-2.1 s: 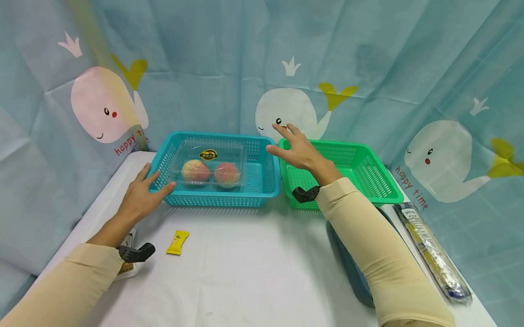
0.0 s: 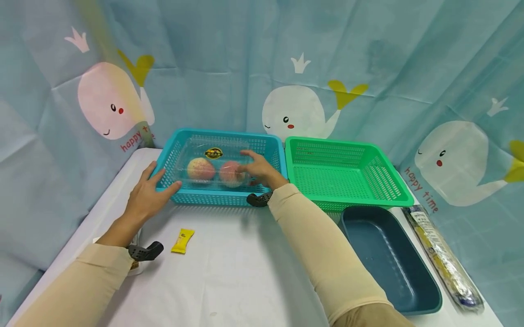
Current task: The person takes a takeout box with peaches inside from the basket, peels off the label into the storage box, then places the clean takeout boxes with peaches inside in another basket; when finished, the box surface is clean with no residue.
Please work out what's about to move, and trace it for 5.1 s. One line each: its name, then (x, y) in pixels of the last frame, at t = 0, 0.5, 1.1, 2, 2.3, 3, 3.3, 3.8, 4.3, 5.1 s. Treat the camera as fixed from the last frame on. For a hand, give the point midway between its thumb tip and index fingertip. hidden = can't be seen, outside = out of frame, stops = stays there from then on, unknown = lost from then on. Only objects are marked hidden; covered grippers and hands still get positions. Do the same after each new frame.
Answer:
clear plastic takeout box with two peaches: (214, 164) (217, 165) (222, 156) (236, 167) (248, 182) (261, 224) (263, 236) (263, 245) stops
black and yellow sticker label: (214, 153) (216, 153) (224, 143) (241, 152) (251, 167) (262, 210) (265, 222) (266, 232) stops
right hand: (231, 159) (236, 155) (250, 149) (278, 162) (291, 180) (303, 225) (305, 237) (302, 245) stops

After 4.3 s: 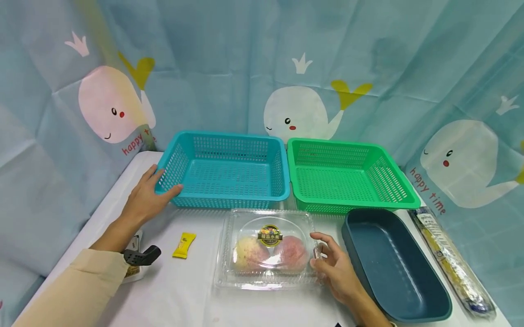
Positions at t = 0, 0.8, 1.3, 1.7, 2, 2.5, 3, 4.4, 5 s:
left hand: (162, 176) (177, 184) (192, 204) (208, 214) (221, 222) (232, 229) (233, 232) (234, 238) (234, 238)
right hand: (306, 251) (307, 249) (306, 250) (306, 250) (306, 250) (306, 250) (306, 250) (306, 223) (282, 216)

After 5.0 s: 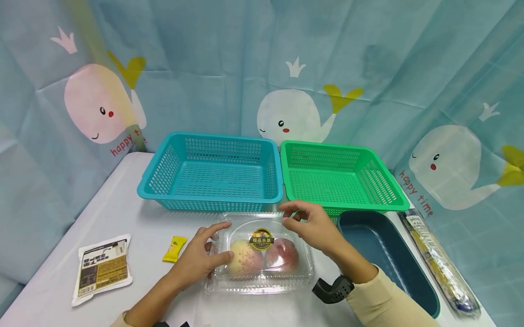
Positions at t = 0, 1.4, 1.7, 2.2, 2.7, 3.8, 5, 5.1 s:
black and yellow sticker label: (261, 239) (261, 239) (262, 239) (278, 233) (308, 231) (361, 246) (358, 255) (359, 255)
right hand: (275, 218) (257, 233) (259, 232) (272, 226) (302, 224) (356, 239) (351, 251) (352, 248)

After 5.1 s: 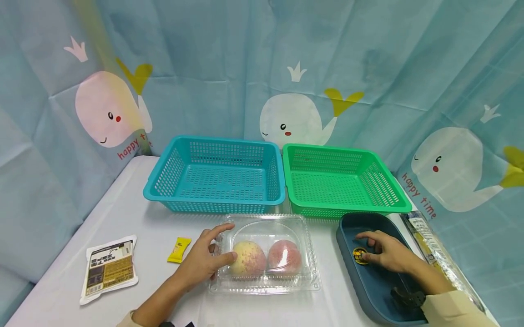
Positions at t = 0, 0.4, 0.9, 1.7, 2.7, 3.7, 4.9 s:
clear plastic takeout box with two peaches: (265, 253) (265, 254) (265, 254) (266, 254) (266, 255) (285, 248) (348, 171)
left hand: (230, 242) (230, 242) (230, 242) (230, 243) (230, 243) (232, 231) (305, 152)
right hand: (355, 249) (363, 240) (381, 216) (400, 199) (394, 205) stops

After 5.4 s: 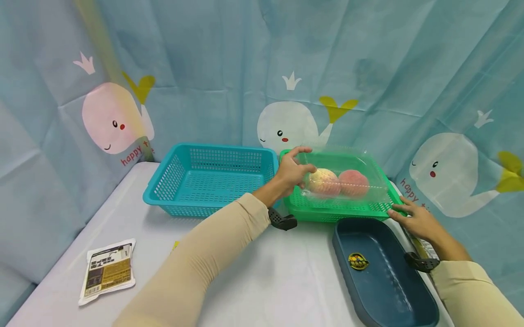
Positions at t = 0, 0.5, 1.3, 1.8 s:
clear plastic takeout box with two peaches: (341, 177) (343, 184) (348, 190) (350, 190)
left hand: (311, 160) (315, 170) (314, 177) (317, 168)

